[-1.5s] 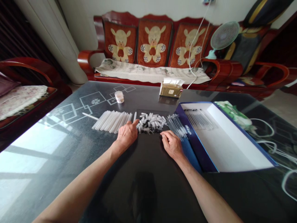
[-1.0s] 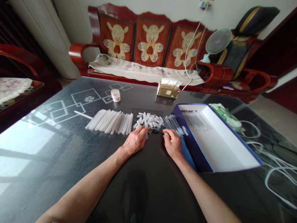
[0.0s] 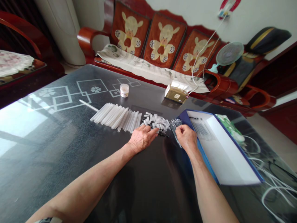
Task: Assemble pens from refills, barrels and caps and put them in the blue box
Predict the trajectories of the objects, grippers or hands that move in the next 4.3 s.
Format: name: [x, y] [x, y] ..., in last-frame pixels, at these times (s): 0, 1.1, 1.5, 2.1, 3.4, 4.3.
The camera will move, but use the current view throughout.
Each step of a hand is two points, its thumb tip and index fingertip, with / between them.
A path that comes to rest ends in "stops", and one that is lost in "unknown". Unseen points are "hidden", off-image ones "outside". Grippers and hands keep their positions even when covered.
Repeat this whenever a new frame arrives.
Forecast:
thin pen refill: [177, 136] [168, 131] [160, 131] hidden hidden hidden
left hand: [156, 135]/[157, 129] [156, 136]/[154, 133] [154, 134]/[151, 135] [153, 135]/[156, 130] [153, 133]/[154, 130] [155, 136]/[154, 134]
right hand: [177, 128]/[176, 129] [162, 132]/[158, 131] [173, 129]/[172, 128] [157, 133]/[156, 132] [165, 134]/[163, 131] [159, 135]/[156, 133]

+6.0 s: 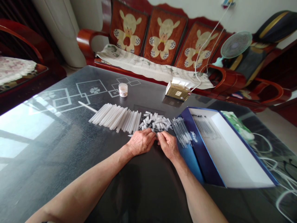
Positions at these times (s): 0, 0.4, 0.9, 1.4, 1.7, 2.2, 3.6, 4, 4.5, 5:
translucent pen barrel: [143, 133] [143, 133] [156, 132] [149, 124] [151, 127] [148, 124] hidden hidden hidden hidden
left hand: [155, 138]/[154, 138] [155, 138]/[153, 139] [155, 134]/[154, 133] [150, 126]/[151, 125] [153, 130]/[153, 126] [149, 127]/[151, 120] [152, 131]/[153, 126] [152, 130]/[153, 126] [153, 131]/[154, 127] [153, 133]/[154, 129]
right hand: [159, 133]/[159, 141] [158, 134]/[158, 141] [167, 131]/[163, 134] [156, 139]/[156, 139] [149, 144]/[150, 144] [178, 129]/[176, 127] [172, 134]/[170, 132] [166, 128]/[164, 126] [165, 131]/[164, 125] [165, 130]/[165, 128]

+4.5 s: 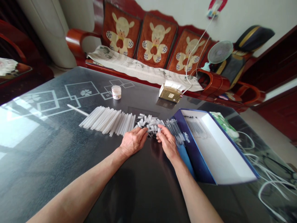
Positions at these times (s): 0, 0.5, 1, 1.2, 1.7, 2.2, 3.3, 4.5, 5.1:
translucent pen barrel: hidden hidden [145, 134] [145, 135] [145, 135] [151, 135] [206, 128] hidden hidden
translucent pen cap: [159, 129] [157, 131] [155, 133] [152, 135] [152, 136] [156, 135] hidden hidden hidden
left hand: [147, 134]/[148, 129] [148, 135]/[148, 131] [149, 137]/[148, 134] [148, 137]/[145, 139] [148, 138]/[147, 139] [148, 137]/[150, 131] [144, 136]/[149, 133] [132, 119]/[131, 121] [135, 123]/[131, 121]
right hand: [159, 133]/[158, 126] [159, 132]/[159, 130] [155, 135]/[154, 131] [155, 135]/[153, 133] [154, 135]/[153, 134] [156, 137]/[152, 137] [209, 130]/[206, 129] [160, 135]/[155, 133] [159, 135]/[155, 134]

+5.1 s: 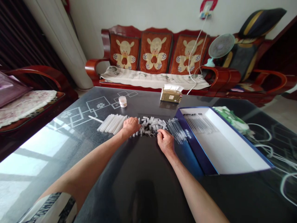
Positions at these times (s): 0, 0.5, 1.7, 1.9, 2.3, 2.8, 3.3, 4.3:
thin pen refill: hidden hidden hidden hidden hidden [173, 122] [164, 124] hidden
left hand: [139, 125]/[136, 124] [142, 125]/[140, 123] [151, 134]/[155, 128] [151, 134]/[156, 128] [150, 134]/[154, 130] [152, 133]/[154, 128] [152, 131]/[152, 127] [152, 132]/[151, 134]
right hand: [160, 133]/[157, 132] [160, 133]/[156, 132] [161, 132]/[159, 130] [166, 129]/[165, 127] [170, 130]/[172, 132] [172, 125]/[173, 126] [167, 123]/[165, 122] unknown

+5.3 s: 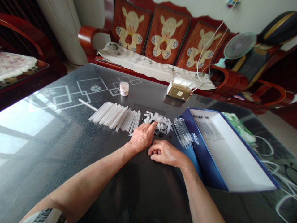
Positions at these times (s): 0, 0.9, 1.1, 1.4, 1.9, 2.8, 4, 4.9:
translucent pen barrel: [143, 131] [145, 131] [145, 131] [145, 132] [146, 130] hidden hidden [154, 118]
small black pen tip: [150, 155] [159, 129] [159, 130] hidden hidden hidden hidden hidden
left hand: [153, 129]/[156, 123] [156, 132]/[158, 128] [156, 133]/[158, 129] [156, 133]/[157, 130] [157, 133]/[158, 132] [157, 132]/[157, 131] [158, 131]/[157, 131] [151, 121]/[152, 121]
right hand: [154, 156]/[150, 156] [161, 130]/[162, 127] [160, 131]/[160, 128] [159, 131]/[159, 128] [162, 130]/[160, 134] [161, 132]/[160, 131] [162, 130]/[160, 133] [170, 128]/[165, 127]

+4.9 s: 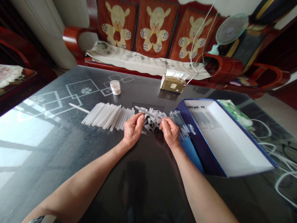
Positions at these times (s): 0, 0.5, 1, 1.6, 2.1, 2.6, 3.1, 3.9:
translucent pen barrel: [147, 113] [133, 113] [146, 121] [149, 123] [148, 125] [149, 126] [149, 126] [152, 126]
translucent pen cap: [144, 133] [142, 132] [154, 120] [157, 120] [157, 124] [153, 126] [153, 126] [158, 127]
left hand: [143, 116]/[145, 116] [133, 109]/[137, 110] [149, 122]/[150, 116] [150, 126]/[152, 120] [151, 127]/[149, 126] [150, 128]/[147, 129] [150, 128]/[147, 130] [151, 127]/[151, 123]
right hand: [164, 121]/[160, 122] [145, 133]/[141, 130] [156, 123]/[155, 118] [159, 121]/[159, 119] [156, 124]/[155, 122] [155, 124]/[153, 124] [154, 125]/[154, 125] [153, 127]/[154, 126]

